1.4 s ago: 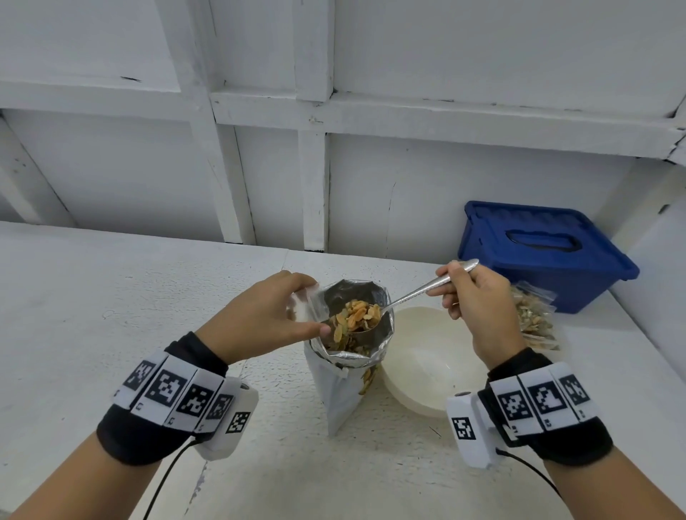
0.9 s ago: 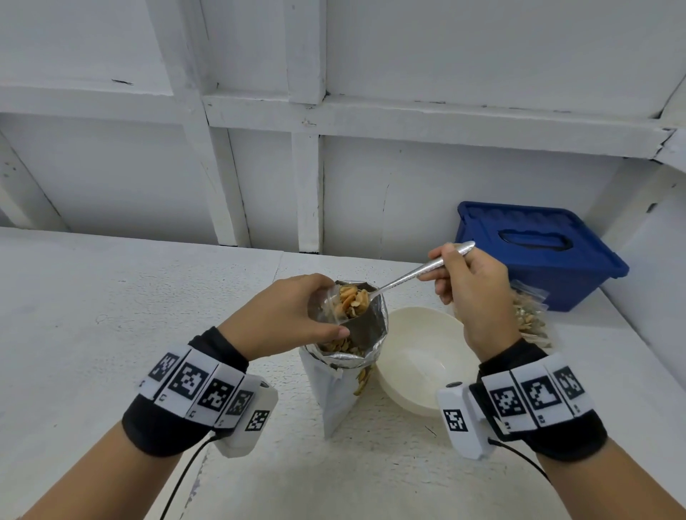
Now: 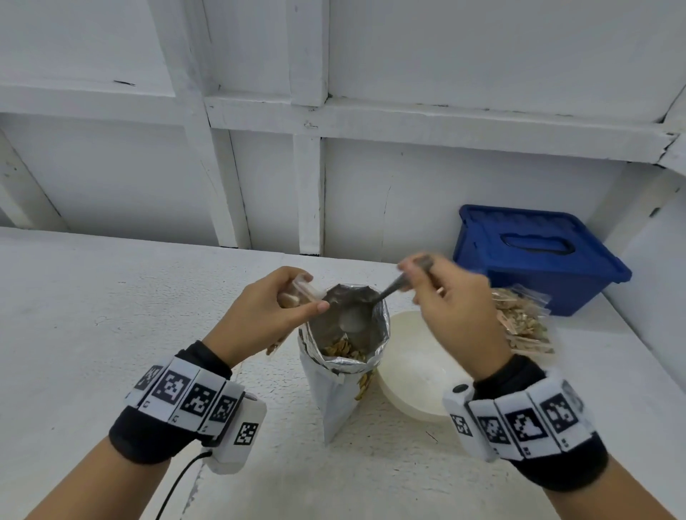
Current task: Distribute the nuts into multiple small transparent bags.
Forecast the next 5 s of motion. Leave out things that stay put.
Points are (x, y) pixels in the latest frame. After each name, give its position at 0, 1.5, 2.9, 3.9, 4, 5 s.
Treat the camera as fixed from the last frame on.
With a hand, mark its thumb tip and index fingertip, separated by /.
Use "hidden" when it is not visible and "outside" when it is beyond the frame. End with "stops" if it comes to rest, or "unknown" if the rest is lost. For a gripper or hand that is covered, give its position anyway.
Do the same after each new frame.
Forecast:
metal spoon: (384, 294) (414, 290) (378, 318) (373, 313) stops
small transparent zip bag: (296, 303) (306, 313) (319, 280) (459, 274) (495, 280) (523, 305)
left hand: (327, 301)/(316, 276) (334, 328)/(324, 282) (346, 257)/(325, 243) (290, 259)/(297, 263) (275, 287)/(277, 288) (279, 353)/(266, 322)
right hand: (402, 266)/(392, 270) (469, 256)/(449, 265) (355, 304)/(361, 290) (481, 257)/(475, 255) (517, 266)/(509, 265) (521, 318)/(531, 300)

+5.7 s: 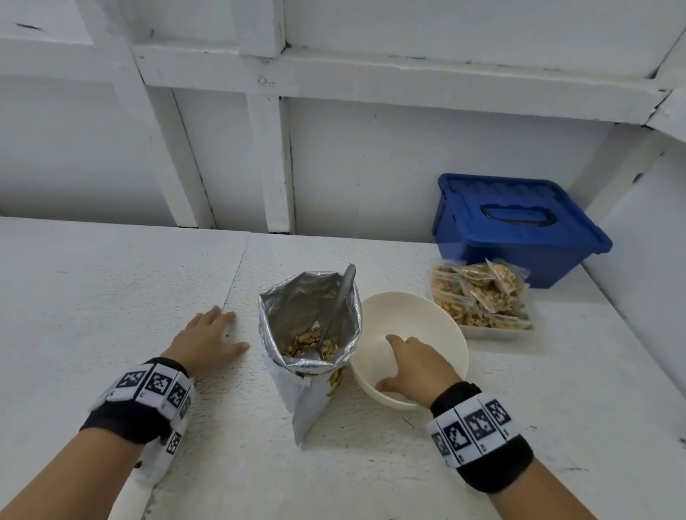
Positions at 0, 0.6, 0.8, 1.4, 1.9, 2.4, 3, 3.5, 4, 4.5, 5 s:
metal spoon: (339, 302) (339, 302) (339, 302) (339, 302) (339, 302) (339, 302) (339, 302) (326, 316) (330, 324) (348, 317) (376, 297)
small transparent zip bag: hidden (401, 306) (411, 265) (320, 258) (325, 295) (298, 293) (249, 304) (257, 305) (265, 306) (263, 309) (258, 312)
left hand: (245, 342)/(230, 309) (246, 329)/(234, 312) (235, 282)/(229, 266) (358, 251)/(345, 231) (360, 328)/(352, 253) (324, 318)/(317, 269) (280, 320)/(277, 292) (285, 318)/(284, 290) (292, 320)/(290, 289) (294, 333)/(292, 281) (282, 345)/(285, 278)
right hand: (373, 382)/(385, 333) (414, 307)/(412, 311) (423, 269)/(422, 270) (334, 279)/(336, 276) (342, 288)/(324, 281) (345, 282)/(325, 269) (338, 273)/(356, 247) (331, 286)/(326, 288) (323, 300)/(321, 308) (374, 265)/(361, 288) (435, 247)/(416, 266)

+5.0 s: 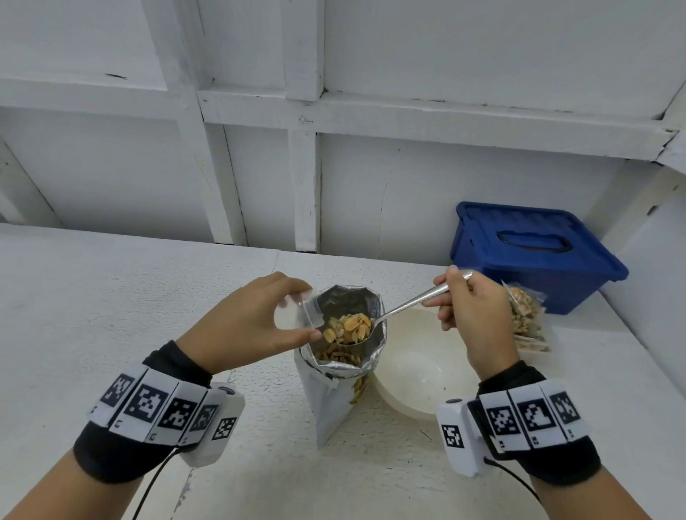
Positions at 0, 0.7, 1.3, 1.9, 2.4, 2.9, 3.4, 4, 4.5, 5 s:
metal spoon: (399, 308) (376, 278) (366, 311) (353, 335) (380, 324) (410, 286) (377, 255) (351, 330) (363, 324) (392, 318)
small transparent zip bag: (299, 312) (327, 309) (294, 303) (300, 311) (298, 310) (306, 311) (309, 303) (291, 319) stops
left hand: (323, 337)/(320, 287) (352, 331)/(343, 282) (327, 314)/(312, 281) (332, 324)/(318, 288) (321, 325)/(319, 286) (333, 337)/(325, 283) (339, 316)/(324, 277) (325, 323)/(316, 291) (327, 330)/(319, 290) (319, 334)/(319, 286)
right hand: (453, 264)/(436, 281) (418, 230)/(401, 246) (375, 286)/(361, 286) (354, 303)/(348, 321) (427, 276)/(410, 293) (471, 246)/(450, 260) (421, 211)/(404, 216) (346, 312)/(340, 311) (370, 289)/(362, 309) (447, 272)/(429, 289)

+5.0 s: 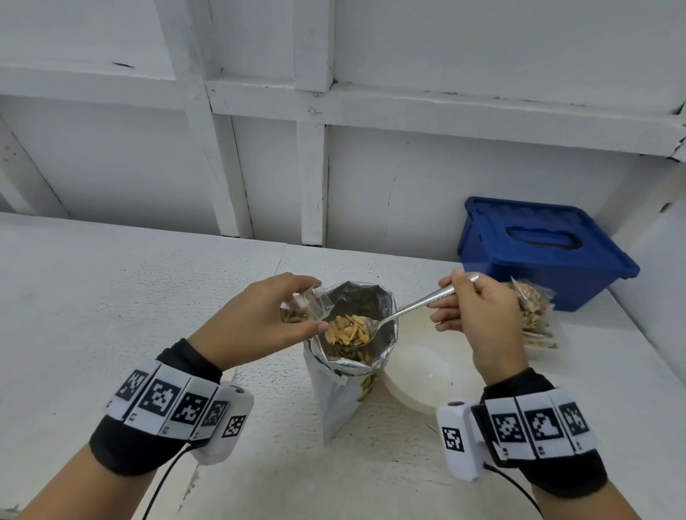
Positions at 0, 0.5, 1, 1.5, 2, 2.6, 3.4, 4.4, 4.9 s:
metal spoon: (401, 312) (417, 279) (387, 249) (379, 331) stops
small transparent zip bag: (305, 308) (316, 304) (320, 297) (305, 280) (370, 270) (444, 267) (535, 300) (519, 291) (529, 294)
left hand: (330, 326)/(329, 279) (345, 328)/(344, 275) (349, 313)/(341, 279) (326, 266)/(316, 247) (373, 247)/(361, 238) (322, 259)/(327, 258) (277, 349)/(261, 314) (282, 350)/(265, 313) (282, 350)/(265, 313)
right hand: (458, 267)/(440, 283) (484, 232)/(460, 249) (432, 193)/(413, 207) (386, 292)/(389, 298) (366, 291)/(368, 272) (474, 252)/(462, 256) (526, 312)/(529, 309) (522, 311)/(501, 288) (421, 355)/(417, 338)

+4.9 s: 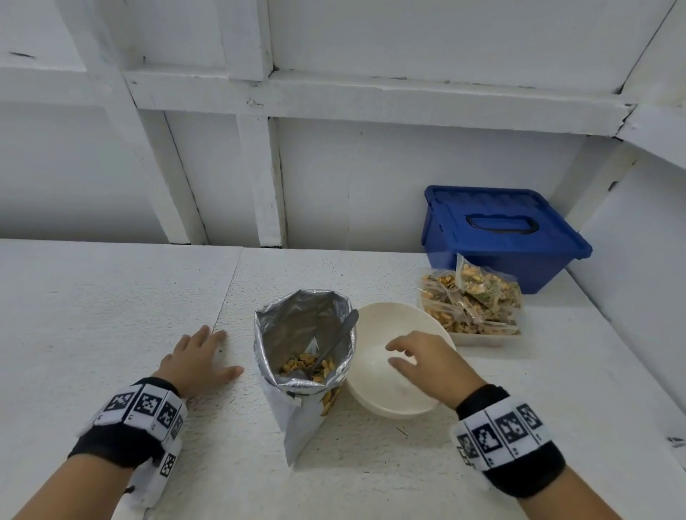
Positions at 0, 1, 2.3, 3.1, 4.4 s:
metal spoon: (331, 343) (331, 343) hidden (320, 344) (350, 327)
small transparent zip bag: hidden (384, 269) (307, 313) (253, 324) (253, 321)
left hand: (241, 366)/(221, 326) (242, 311)/(243, 293) (336, 356)/(335, 281) (282, 351)/(279, 303) (273, 346)/(280, 296)
right hand: (386, 357)/(381, 339) (397, 280)/(386, 293) (329, 313)/(303, 307) (312, 326)/(311, 311) (403, 274)/(388, 282)

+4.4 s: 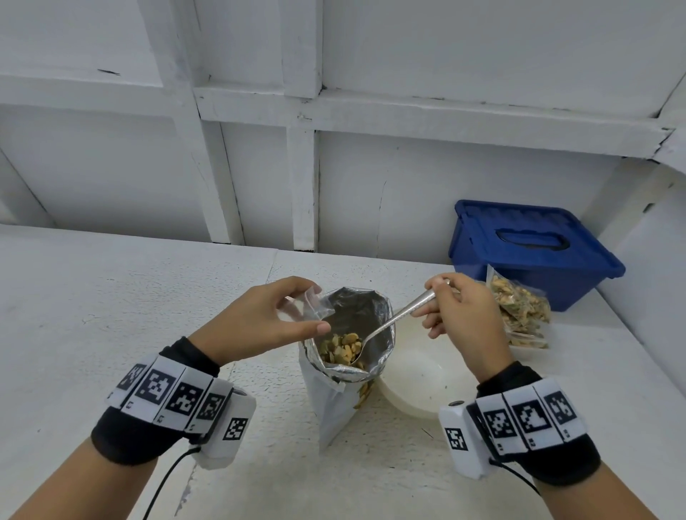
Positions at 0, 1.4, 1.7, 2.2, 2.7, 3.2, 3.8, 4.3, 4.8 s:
metal spoon: (386, 324) (369, 273) (379, 255) (361, 319) (359, 337) (381, 328) (417, 293) (398, 287) (428, 240)
small transparent zip bag: (307, 307) (339, 308) (321, 299) (303, 305) (306, 310) (302, 314) (318, 318) (337, 316) (296, 313)
left hand: (328, 327)/(328, 288) (367, 328)/(355, 289) (353, 312)/(336, 287) (341, 313)/(322, 280) (345, 318)/(326, 285) (335, 331)/(329, 285) (350, 349)/(339, 288) (371, 344)/(352, 292) (332, 307)/(316, 284)
right hand: (439, 278)/(424, 284) (393, 241)/(381, 239) (428, 211)/(413, 210) (374, 297)/(360, 294) (366, 310)/(356, 316) (427, 283)/(411, 288) (483, 261)/(465, 259) (451, 244)/(436, 250) (501, 196)/(478, 194)

